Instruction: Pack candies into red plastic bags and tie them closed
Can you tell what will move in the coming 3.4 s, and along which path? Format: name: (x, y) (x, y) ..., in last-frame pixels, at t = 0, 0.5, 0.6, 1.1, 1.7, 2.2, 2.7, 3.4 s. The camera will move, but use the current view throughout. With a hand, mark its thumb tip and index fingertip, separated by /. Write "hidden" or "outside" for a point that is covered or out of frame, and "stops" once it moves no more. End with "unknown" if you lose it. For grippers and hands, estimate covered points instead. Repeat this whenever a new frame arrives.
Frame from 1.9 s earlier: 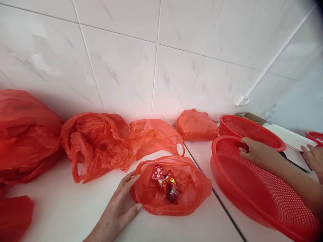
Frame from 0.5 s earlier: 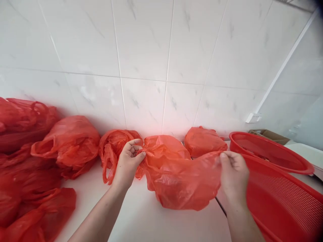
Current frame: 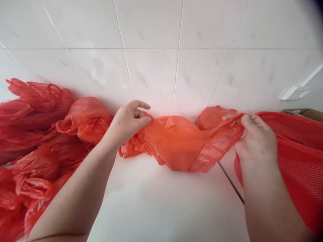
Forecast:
red plastic bag: (186, 148) (183, 167) (183, 167) (183, 157) (185, 161) (179, 163) (182, 176) (181, 175)
left hand: (149, 120)/(151, 110) (134, 139)/(130, 117) (135, 156)/(133, 137) (172, 153)/(174, 148) (180, 154)/(180, 147) (166, 144)/(170, 145) (183, 154)/(182, 152) (173, 145)/(175, 143)
right hand: (243, 115)/(244, 118) (244, 134)/(235, 127) (240, 158)/(232, 140) (195, 155)/(194, 147) (198, 153)/(195, 145) (210, 137)/(188, 148) (181, 143)/(183, 149) (180, 156)/(180, 150)

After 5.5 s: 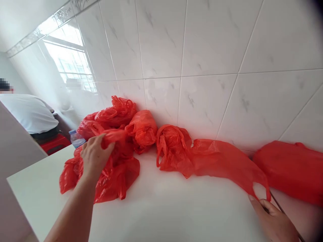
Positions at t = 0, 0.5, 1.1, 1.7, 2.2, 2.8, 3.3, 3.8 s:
red plastic bag: (112, 145) (110, 156) hidden hidden hidden hidden hidden hidden
red plastic bag: (227, 163) (228, 162) (242, 165) (267, 220) outside outside outside outside
left hand: (113, 142)/(106, 136) (141, 145)/(138, 137) (220, 171)/(217, 163) (205, 208)/(200, 189) (192, 206)/(188, 212) (194, 206)/(198, 208) (217, 231)/(219, 218) (227, 223)/(237, 232)
right hand: (250, 196)/(258, 210) (253, 198)/(248, 195) (255, 193)/(264, 184) (318, 239)/outside outside outside outside outside

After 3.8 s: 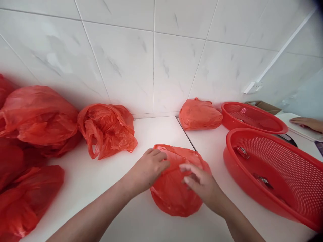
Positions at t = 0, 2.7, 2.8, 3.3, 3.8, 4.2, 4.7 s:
red plastic bag: (178, 182) (178, 174) (176, 175) (172, 180) (175, 181) (172, 181) (174, 183)
bunch of red candy packets: (242, 153) (242, 139) (210, 146) (169, 176) stops
small handful of red wrapped candies: hidden (254, 170) (254, 170) (254, 170) (243, 144) (169, 171) (169, 171)
left hand: (159, 170)/(165, 172) (146, 183)/(151, 180) (146, 181)/(152, 180) (145, 184)/(151, 180) (142, 180)/(150, 177) (141, 180)/(148, 171) (147, 178)/(141, 165)
right hand: (187, 178)/(180, 170) (244, 135)/(246, 125) (212, 145)/(209, 135) (233, 147)/(232, 146) (240, 147)/(240, 141) (194, 169)/(179, 157) (202, 156)/(197, 151)

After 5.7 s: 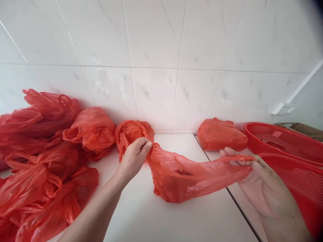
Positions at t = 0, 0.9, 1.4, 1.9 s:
red plastic bag: (184, 175) (179, 205) (181, 205) (180, 207)
left hand: (154, 146)/(151, 151) (185, 150)/(180, 154) (180, 169)/(179, 174) (179, 168)/(176, 174)
right hand: (249, 162)/(244, 159) (187, 166)/(184, 157) (192, 159)/(177, 163) (189, 174)/(184, 162)

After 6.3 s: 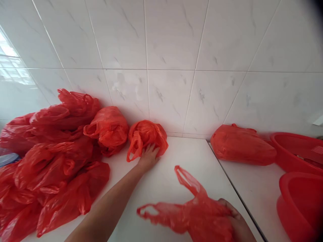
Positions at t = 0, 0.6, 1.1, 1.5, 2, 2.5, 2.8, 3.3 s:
red plastic bag: (202, 215) (199, 222) (186, 199) (194, 194) (201, 208) (201, 210) (193, 199) (196, 207)
left hand: (160, 156)/(161, 149) (190, 207)/(196, 193) (190, 194)/(186, 189) (178, 178)/(179, 183) (178, 200)/(179, 171) (179, 189)/(182, 190) (166, 169)/(165, 163) (172, 197)/(183, 195)
right hand: (215, 219)/(221, 219) (209, 214)/(207, 211) (202, 210)/(201, 199) (217, 202)/(217, 199) (230, 197)/(219, 195) (223, 215)/(217, 201) (212, 225)/(198, 208) (220, 233)/(198, 214)

